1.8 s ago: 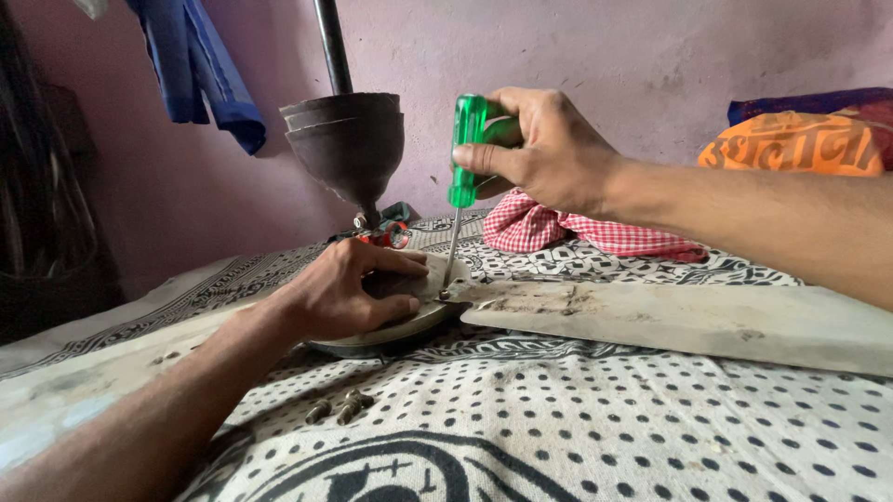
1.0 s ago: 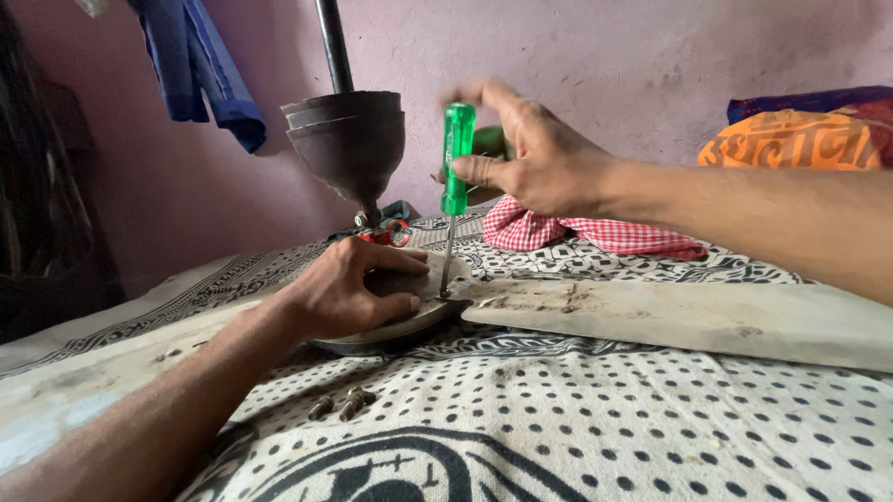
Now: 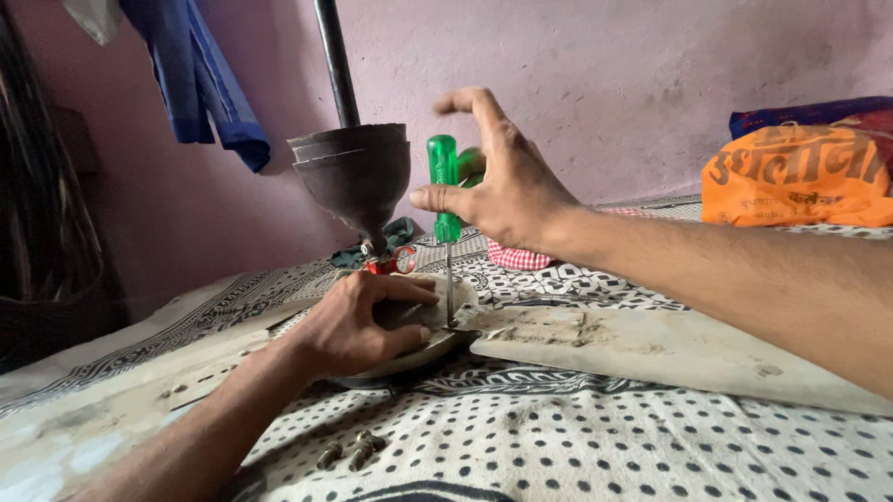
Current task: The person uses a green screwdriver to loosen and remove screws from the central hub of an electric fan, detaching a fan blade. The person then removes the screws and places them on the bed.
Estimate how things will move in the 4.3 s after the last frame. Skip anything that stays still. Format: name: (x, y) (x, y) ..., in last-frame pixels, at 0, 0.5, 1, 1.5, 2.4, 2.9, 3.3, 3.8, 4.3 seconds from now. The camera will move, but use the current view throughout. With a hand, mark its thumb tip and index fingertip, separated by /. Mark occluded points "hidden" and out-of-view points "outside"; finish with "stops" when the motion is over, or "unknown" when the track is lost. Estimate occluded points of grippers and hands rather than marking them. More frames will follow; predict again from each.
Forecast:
right hand: (409, 198)/(427, 123) (419, 188)/(431, 138) (435, 184)/(437, 135) (417, 178)/(414, 134) (414, 188)/(400, 143) (413, 187)/(419, 143) (413, 176)/(425, 157) (403, 182)/(406, 144) (404, 178)/(416, 149)

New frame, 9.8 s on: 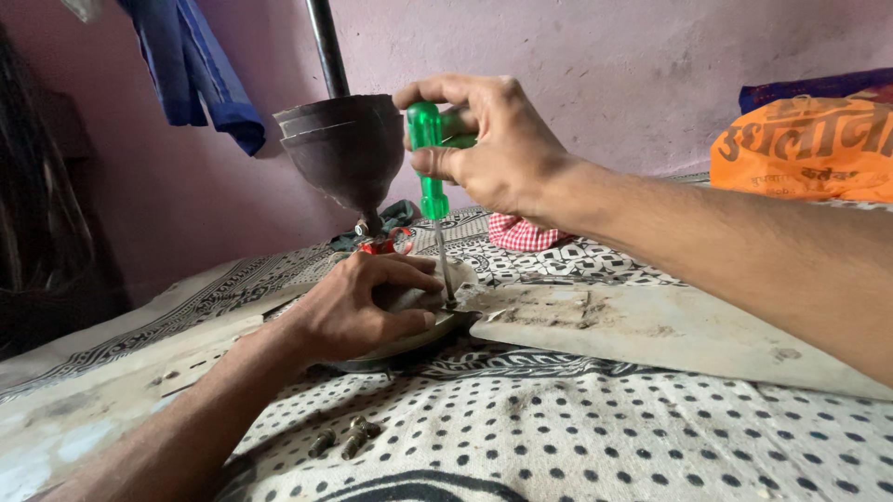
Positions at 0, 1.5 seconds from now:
right hand: (410, 162)/(397, 108) (413, 162)/(425, 117)

